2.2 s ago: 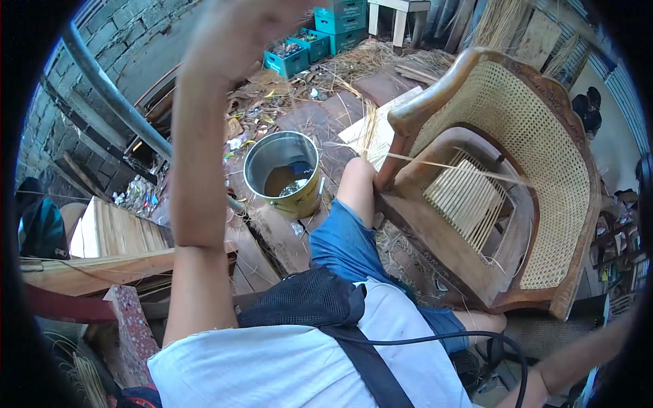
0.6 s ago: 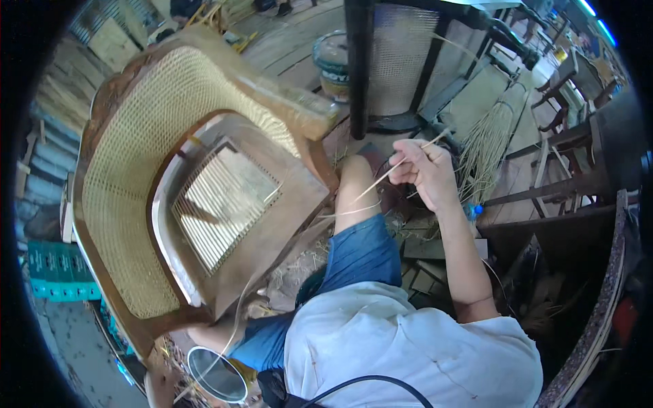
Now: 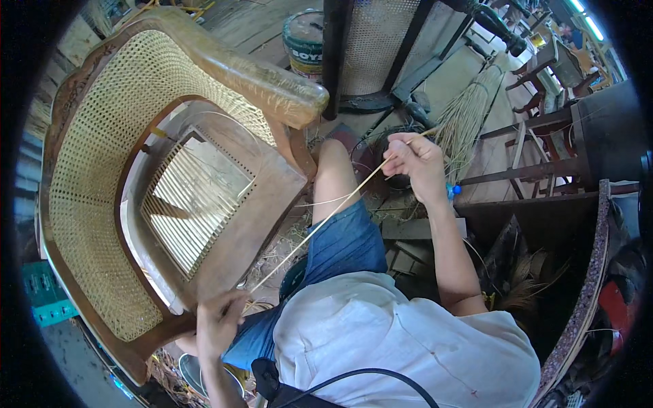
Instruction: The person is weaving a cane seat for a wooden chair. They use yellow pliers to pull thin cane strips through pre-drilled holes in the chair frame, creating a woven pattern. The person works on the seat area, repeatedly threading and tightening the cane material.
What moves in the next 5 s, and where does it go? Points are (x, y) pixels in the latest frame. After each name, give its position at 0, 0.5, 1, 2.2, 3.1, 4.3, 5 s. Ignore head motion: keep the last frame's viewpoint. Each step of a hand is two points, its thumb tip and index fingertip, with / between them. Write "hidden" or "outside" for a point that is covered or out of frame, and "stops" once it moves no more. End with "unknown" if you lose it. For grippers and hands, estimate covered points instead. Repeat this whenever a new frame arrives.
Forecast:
long thin cane strip: (332, 214) (393, 183) (360, 198) (297, 201) (352, 199) (315, 198) (340, 208)
yellow-handled pliers: hidden (496, 295) hidden (337, 269) (327, 264) (373, 249) (329, 259)
left hand: (245, 300)/(249, 290) (340, 225)/(348, 218) (312, 241)/(316, 240) (286, 248)/(292, 246) (308, 253)/(310, 249) (290, 246)/(293, 246) (308, 253)/(311, 253)
right hand: (394, 145)/(387, 141) (373, 194)/(367, 189) (501, 247)/(505, 248) (343, 242)/(337, 217) (319, 246)/(315, 247) (367, 206)/(354, 201) (323, 240)/(321, 245)

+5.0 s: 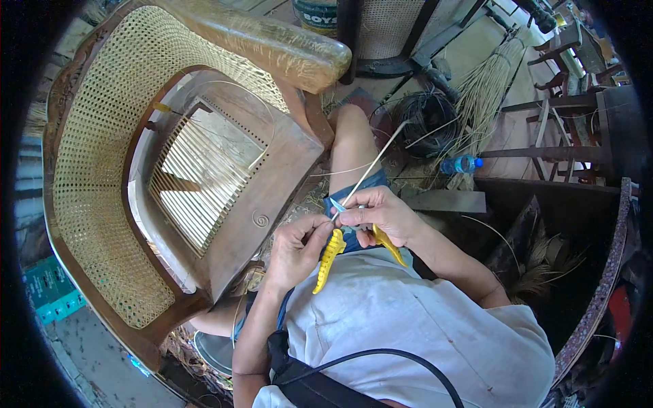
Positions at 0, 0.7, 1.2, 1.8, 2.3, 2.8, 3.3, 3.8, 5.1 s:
long thin cane strip: (362, 180) (351, 195) (371, 172) (351, 190) (341, 208) (345, 202) (349, 171) (343, 184) (338, 193)
yellow-handled pliers: (350, 235) (399, 175) (363, 222) (342, 240) (377, 194) (396, 173) (373, 230) (339, 238) (359, 201)
left hand: (327, 227)/(330, 227) (286, 273)/(290, 271) (338, 209)/(339, 208) (321, 234)/(324, 233) (292, 273)/(295, 270) (272, 291)/(274, 288) (328, 204)/(330, 207) (320, 226)/(325, 230) (320, 225)/(324, 228)
right hand: (344, 214)/(341, 219) (405, 146)/(397, 148) (366, 181)/(353, 190) (334, 222)/(330, 226) (373, 172)/(372, 180) (402, 143)/(397, 151) (363, 192)/(350, 195) (329, 218)/(324, 222) (354, 172)/(343, 177)

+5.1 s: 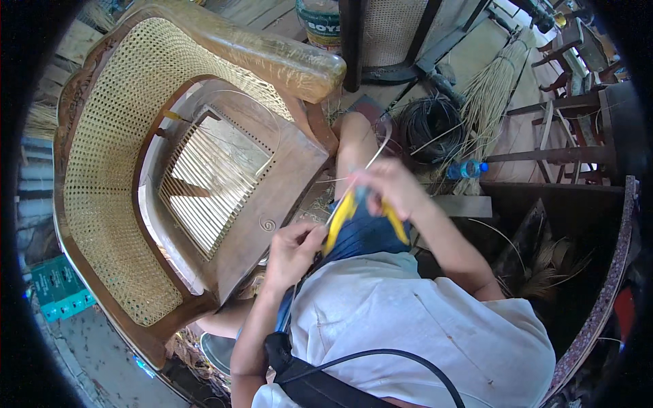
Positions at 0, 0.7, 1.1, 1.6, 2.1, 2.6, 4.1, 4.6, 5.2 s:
long thin cane strip: (342, 199) (342, 199) (318, 205) (310, 211) (294, 237) (341, 173) (338, 226) (348, 191) (336, 211)
yellow-handled pliers: (362, 206) (343, 242) (344, 247) (315, 265) (318, 228) (425, 131) (404, 180) (342, 247) (363, 207)
left hand: (325, 230)/(329, 233) (311, 254)/(314, 255) (292, 272)/(297, 272) (285, 283)/(292, 282) (267, 316)/(273, 314) (308, 236)/(311, 237) (284, 291)/(289, 293) (320, 237)/(326, 241) (291, 279)/(297, 280)
right hand: (357, 178)/(347, 183) (337, 218)/(335, 224) (329, 226)/(319, 225) (302, 246)/(304, 251) (309, 211)/(308, 218) (423, 109)/(411, 114) (400, 152)/(394, 160) (332, 224)/(322, 228) (362, 177)/(359, 185)

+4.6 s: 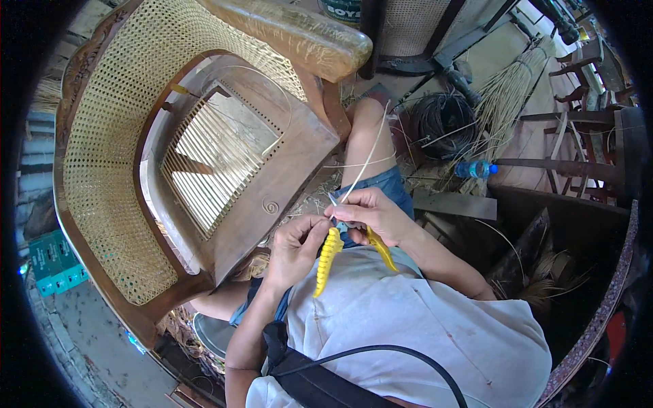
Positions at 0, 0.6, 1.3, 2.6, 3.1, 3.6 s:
long thin cane strip: (357, 178) (344, 199) (354, 184) (344, 175) (336, 192) (324, 213)
yellow-handled pliers: (346, 237) (372, 196) (374, 192) (378, 238) (335, 243) (370, 190)
left hand: (324, 224)/(330, 229) (291, 266)/(296, 267) (326, 226)/(328, 228) (296, 253)/(301, 255) (293, 266)/(298, 265) (268, 292)/(275, 294)
right hand: (338, 212)/(327, 215) (374, 165)/(370, 174) (370, 164)/(359, 172) (366, 205)/(342, 192) (325, 224)/(317, 226) (365, 166)/(358, 168)

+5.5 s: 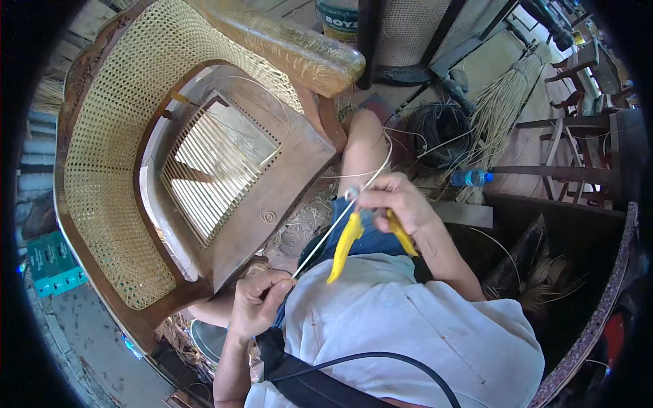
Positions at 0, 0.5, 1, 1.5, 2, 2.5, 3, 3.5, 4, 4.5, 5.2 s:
long thin cane strip: (339, 218) (359, 171) (352, 187) (348, 215) (356, 173) (347, 180) (345, 198) (351, 204) (339, 227) (335, 198) (305, 213)
yellow-handled pliers: (367, 220) (361, 243) (343, 249) (380, 212) (375, 241) (341, 247) (352, 228) (356, 234) (420, 170) (363, 221) (388, 187)
left hand: (285, 284)/(290, 283) (326, 220)/(330, 223) (319, 237)/(323, 240) (297, 280)/(302, 279) (319, 230)/(322, 230) (320, 236)/(325, 240) (302, 260)/(305, 259) (292, 283)/(294, 281) (273, 293)/(277, 293) (315, 231)/(320, 234) (244, 293)/(250, 294)
right hand: (363, 195)/(360, 203) (358, 206)/(343, 208) (332, 227)/(327, 232) (381, 182)/(375, 188) (368, 196)/(352, 198) (331, 228)/(324, 229) (344, 211)/(341, 217) (350, 214)/(345, 219) (425, 142)/(416, 146) (355, 195)/(342, 198) (381, 160)/(365, 165)

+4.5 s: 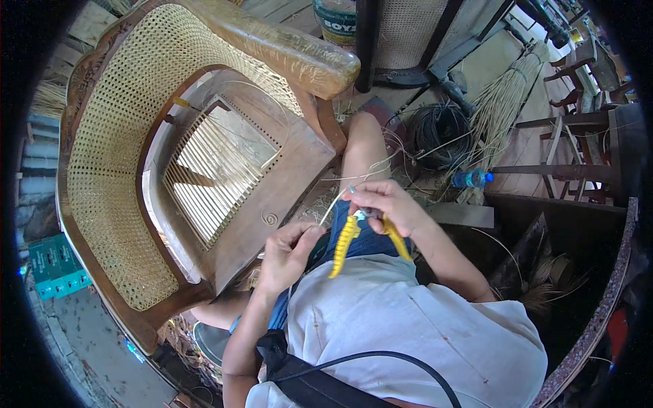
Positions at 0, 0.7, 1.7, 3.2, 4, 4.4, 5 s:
long thin cane strip: (337, 199) (307, 214) (324, 177) (340, 203) (347, 198) (347, 191) (341, 218)
yellow-handled pliers: (364, 222) (389, 188) (539, 53) (357, 218) (374, 197) (338, 253) (379, 206)
left hand: (317, 232)/(322, 235) (246, 293)/(252, 294) (224, 278)/(227, 280) (295, 272)/(299, 271) (313, 241)/(319, 247) (313, 247)/(319, 250) (287, 285)/(291, 286)
right hand: (356, 196)/(344, 199) (382, 161)/(365, 167) (538, 34)/(530, 36) (350, 198)/(345, 201) (368, 174)/(357, 183) (329, 234)/(322, 236) (374, 183)/(370, 190)

